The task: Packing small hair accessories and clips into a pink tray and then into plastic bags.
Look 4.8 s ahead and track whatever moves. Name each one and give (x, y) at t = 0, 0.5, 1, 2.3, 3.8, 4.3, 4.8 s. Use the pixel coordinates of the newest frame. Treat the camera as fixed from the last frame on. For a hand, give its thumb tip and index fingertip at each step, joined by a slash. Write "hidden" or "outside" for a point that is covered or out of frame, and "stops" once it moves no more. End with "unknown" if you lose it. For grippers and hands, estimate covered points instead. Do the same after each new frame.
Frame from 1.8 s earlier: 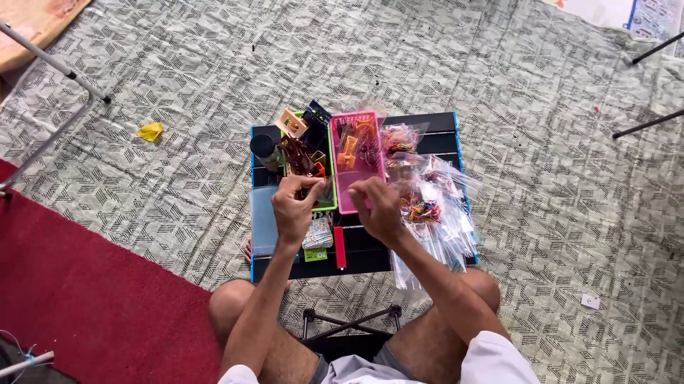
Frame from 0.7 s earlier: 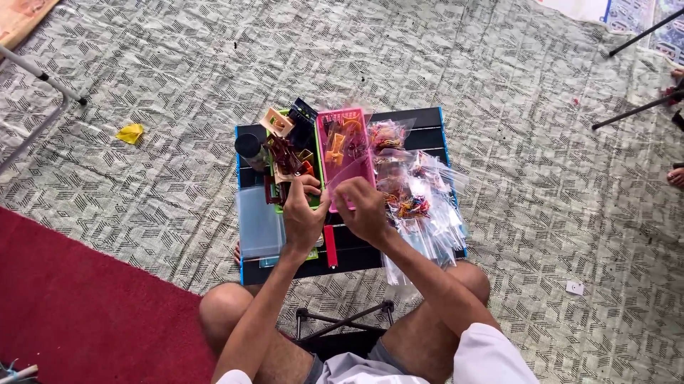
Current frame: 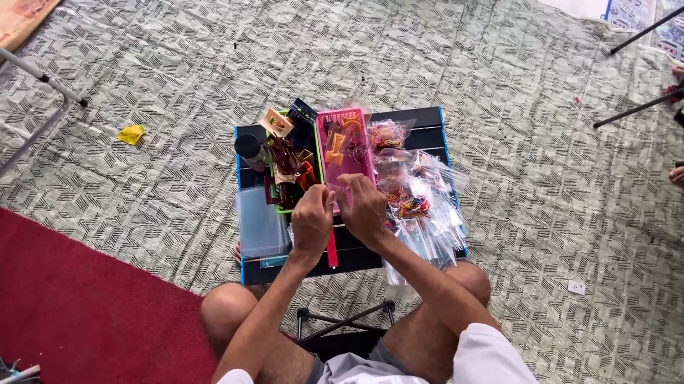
small clear plastic bag: (336, 187) (334, 188) (345, 189) (353, 213) (347, 207) (347, 204) (341, 194)
left hand: (335, 191)/(329, 200) (321, 194)/(322, 192) (359, 213)/(337, 179) (339, 226)/(350, 191) (331, 199)/(333, 201) (334, 200)/(336, 202) (326, 195)/(325, 192)
right hand: (340, 187)/(340, 183) (340, 189)/(341, 192) (348, 180)/(350, 175) (349, 234)/(343, 229) (338, 227)/(327, 214) (340, 230)/(328, 211) (345, 223)/(330, 192)

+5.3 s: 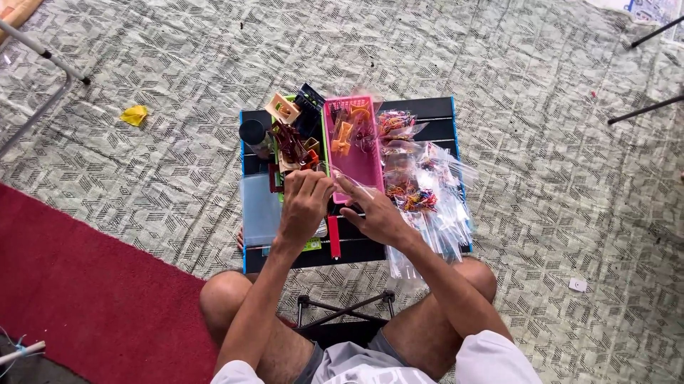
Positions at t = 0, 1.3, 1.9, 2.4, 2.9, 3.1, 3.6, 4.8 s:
left hand: (338, 188)/(332, 186) (312, 175)/(318, 182) (338, 192)/(339, 191) (333, 194)/(341, 194) (340, 193)/(345, 195) (343, 193)/(347, 195) (310, 171)/(316, 172) (330, 192)/(334, 193)
right hand: (344, 213)/(337, 175) (341, 216)/(329, 190) (343, 212)/(338, 194) (347, 210)/(341, 200) (352, 208)/(350, 200) (349, 214)/(348, 201) (348, 208)/(335, 189) (344, 222)/(334, 188)

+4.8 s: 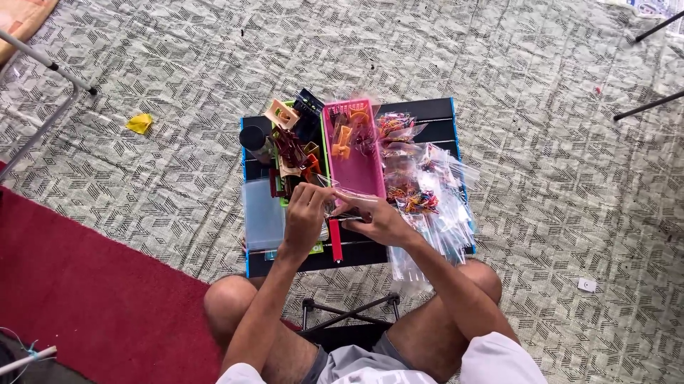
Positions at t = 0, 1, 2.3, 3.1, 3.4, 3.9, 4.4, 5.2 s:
small clear plastic bag: (345, 195) (344, 194) (264, 164) (274, 173) (279, 172) (305, 180) (313, 182) (321, 186)
dark brown hair claw clip: (287, 146) (287, 146) (287, 146) (287, 145) (298, 159) (368, 165) (352, 181) (348, 180)
left hand: (330, 196)/(334, 197) (329, 206)/(339, 175) (290, 177)/(259, 162) (293, 186)/(263, 164) (292, 187)/(263, 163) (313, 195)/(296, 165) (323, 195)/(311, 165) (322, 194)/(315, 166)
right hand: (344, 225)/(334, 192) (342, 206)/(328, 192) (327, 204)/(319, 196) (307, 163)/(298, 158) (313, 171)/(309, 163) (386, 167)/(382, 161) (361, 184)/(361, 172) (369, 172)/(368, 170)

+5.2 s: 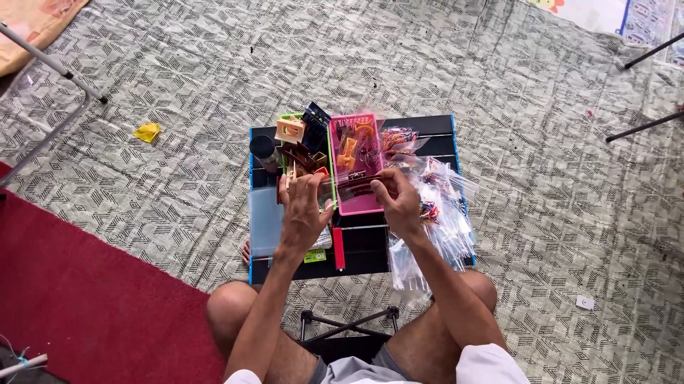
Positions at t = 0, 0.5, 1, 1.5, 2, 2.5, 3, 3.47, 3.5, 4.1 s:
small clear plastic bag: (328, 194) (338, 201) (344, 207) (353, 219) (347, 219) (351, 215) (338, 194) (325, 200) (324, 200) (329, 203)
dark brown hair claw clip: (356, 188) (347, 194) (345, 205) (353, 213) (347, 215) (348, 211) (346, 192) (327, 202) stops
left hand: (328, 202)/(324, 175) (350, 210)/(342, 188) (357, 218)/(355, 205) (356, 207)/(356, 202) (348, 201)/(352, 195) (352, 219)/(354, 202) (331, 193)/(299, 175) (310, 186)/(322, 182) (309, 187)/(321, 182) (326, 191)/(327, 189)
right hand: (375, 181)/(374, 180) (368, 194)/(363, 177) (359, 204)/(356, 190) (366, 194)/(362, 192) (363, 198)/(363, 200) (370, 196)/(364, 181) (363, 200)/(358, 190) (342, 218)/(340, 205) stops

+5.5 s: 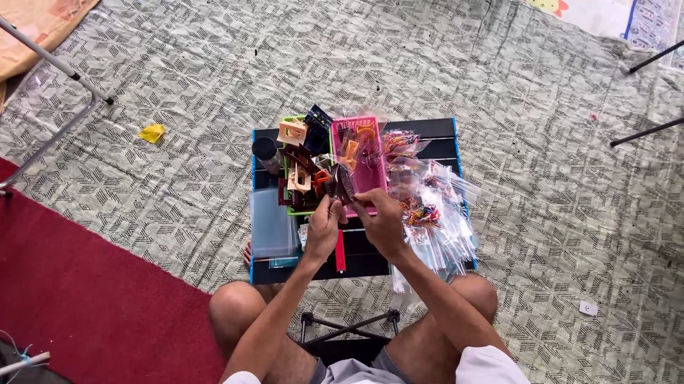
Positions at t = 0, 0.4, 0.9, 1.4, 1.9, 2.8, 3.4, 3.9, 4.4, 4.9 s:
small clear plastic bag: (343, 187) (347, 188) (347, 189) (351, 189) (349, 188) (350, 214) (337, 186) (347, 190) (357, 208) (349, 217)
dark brown hair claw clip: (343, 183) (347, 185) (346, 184) (351, 184) (349, 183) (350, 212) (325, 186) (340, 193) (357, 209) (349, 219)
left hand: (338, 199)/(345, 216) (342, 202)/(347, 219) (343, 201)/(349, 218) (353, 206)/(354, 223) (338, 196)/(341, 200) (348, 208)/(347, 192) (326, 193)/(317, 184) (344, 205)/(332, 190) (346, 202)/(348, 205) (336, 195)/(339, 201)
right hand: (350, 203)/(355, 198) (353, 204)/(362, 205) (351, 206)/(353, 190) (353, 203)/(354, 198) (358, 204)/(354, 204) (376, 188)/(364, 182) (379, 179)/(375, 175) (356, 199)/(357, 195) (365, 189)/(363, 188) (353, 200)/(353, 199)

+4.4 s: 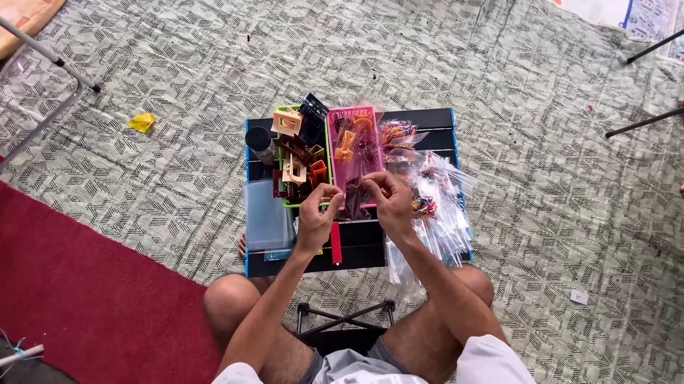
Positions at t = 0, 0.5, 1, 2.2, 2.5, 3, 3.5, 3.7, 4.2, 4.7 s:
small clear plastic bag: (354, 199) (346, 209) (327, 198) (342, 194) (346, 191) (354, 172) (348, 165) (346, 164) (343, 160) (340, 163)
dark brown hair claw clip: (354, 201) (346, 211) (331, 201) (342, 194) (346, 191) (354, 174) (347, 166) (345, 165) (341, 161) (338, 163)
left hand: (343, 194)/(345, 197) (332, 187)/(335, 193) (307, 181)/(312, 185) (339, 197)/(336, 187) (340, 196)/(339, 184) (349, 212)/(346, 204) (349, 216)/(345, 208) stops
right hand: (362, 180)/(360, 179) (351, 192)/(350, 190) (330, 218)/(337, 183) (343, 203)/(346, 186) (342, 207)/(348, 178) (346, 189)/(357, 168) (345, 178)/(350, 162) (344, 174)/(351, 165) (343, 169)/(353, 163) (344, 176)/(344, 172)

